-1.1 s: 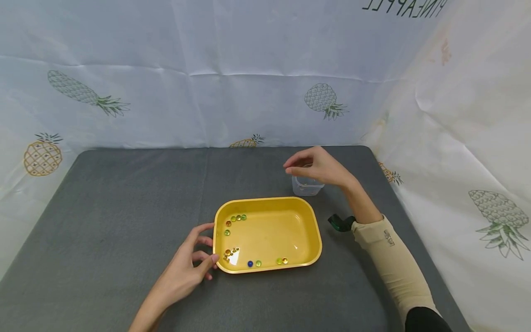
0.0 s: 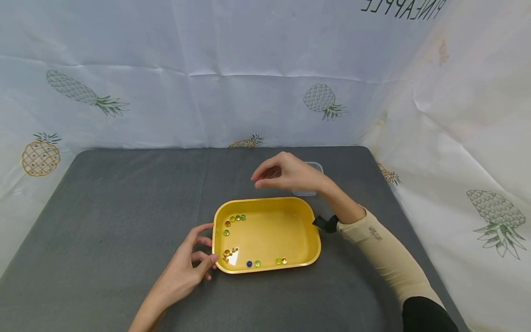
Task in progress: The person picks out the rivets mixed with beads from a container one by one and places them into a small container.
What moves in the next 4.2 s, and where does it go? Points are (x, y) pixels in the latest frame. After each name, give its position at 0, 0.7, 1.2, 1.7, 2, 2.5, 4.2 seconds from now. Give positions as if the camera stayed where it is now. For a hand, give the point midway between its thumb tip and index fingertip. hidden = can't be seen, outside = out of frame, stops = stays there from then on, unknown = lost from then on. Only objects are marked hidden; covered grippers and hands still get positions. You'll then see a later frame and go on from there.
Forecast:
right hand: (255, 186) (240, 197) (228, 211) (222, 225) (222, 234) (223, 248) (223, 267)

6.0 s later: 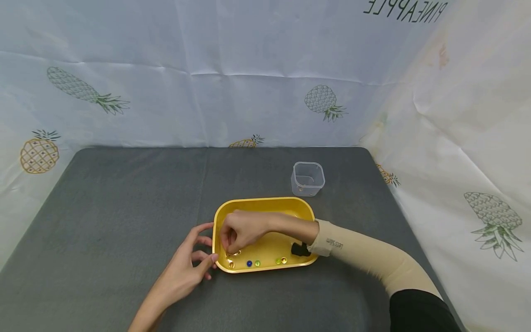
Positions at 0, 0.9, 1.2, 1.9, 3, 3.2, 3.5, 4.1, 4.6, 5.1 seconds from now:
small brass rivet: hidden (230, 235) (234, 229) (247, 213) (279, 178) (286, 174) (294, 170) (308, 165) (310, 167) hidden
right hand: (226, 254) (230, 237) (233, 231) (248, 213) (285, 181) (292, 177) (299, 171) (311, 167) stops

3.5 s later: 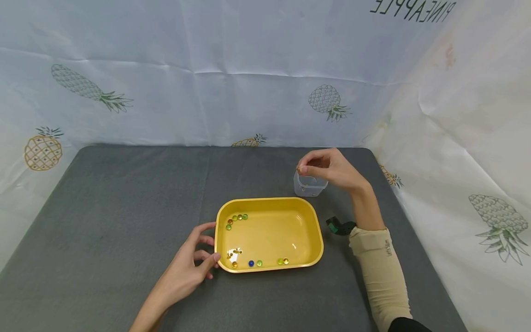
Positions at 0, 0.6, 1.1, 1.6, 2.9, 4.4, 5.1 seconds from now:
small brass rivet: (297, 171) (311, 166) (313, 167) hidden hidden hidden hidden
right hand: (303, 172) (314, 168) (317, 168) (317, 170) (315, 169) (290, 175) (269, 183)

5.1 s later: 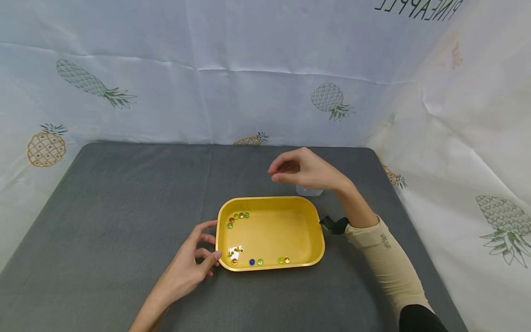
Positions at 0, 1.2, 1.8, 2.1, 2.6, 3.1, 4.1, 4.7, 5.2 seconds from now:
right hand: (272, 179) (234, 209) (228, 230) (227, 242) (227, 252) (227, 258) (225, 259) (227, 257) (228, 255)

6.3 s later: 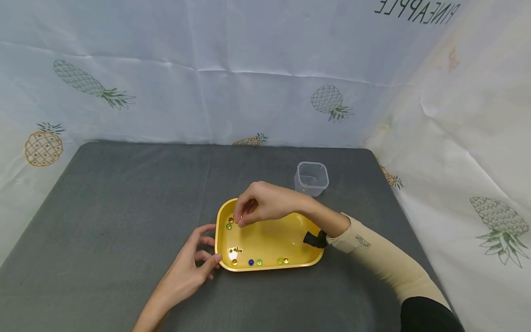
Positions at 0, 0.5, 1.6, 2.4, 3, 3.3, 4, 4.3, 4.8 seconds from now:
small brass rivet: (237, 225) (252, 209) (288, 179) (304, 171) hidden hidden hidden hidden hidden
right hand: (237, 228) (254, 211) (292, 179) (308, 172) stops

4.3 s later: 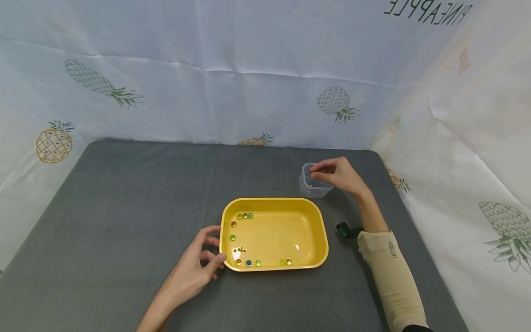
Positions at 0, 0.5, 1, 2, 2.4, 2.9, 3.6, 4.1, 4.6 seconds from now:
right hand: (313, 175) (313, 174) (314, 174) (303, 171) (291, 173) (272, 181) (244, 207) (234, 221) (232, 234)

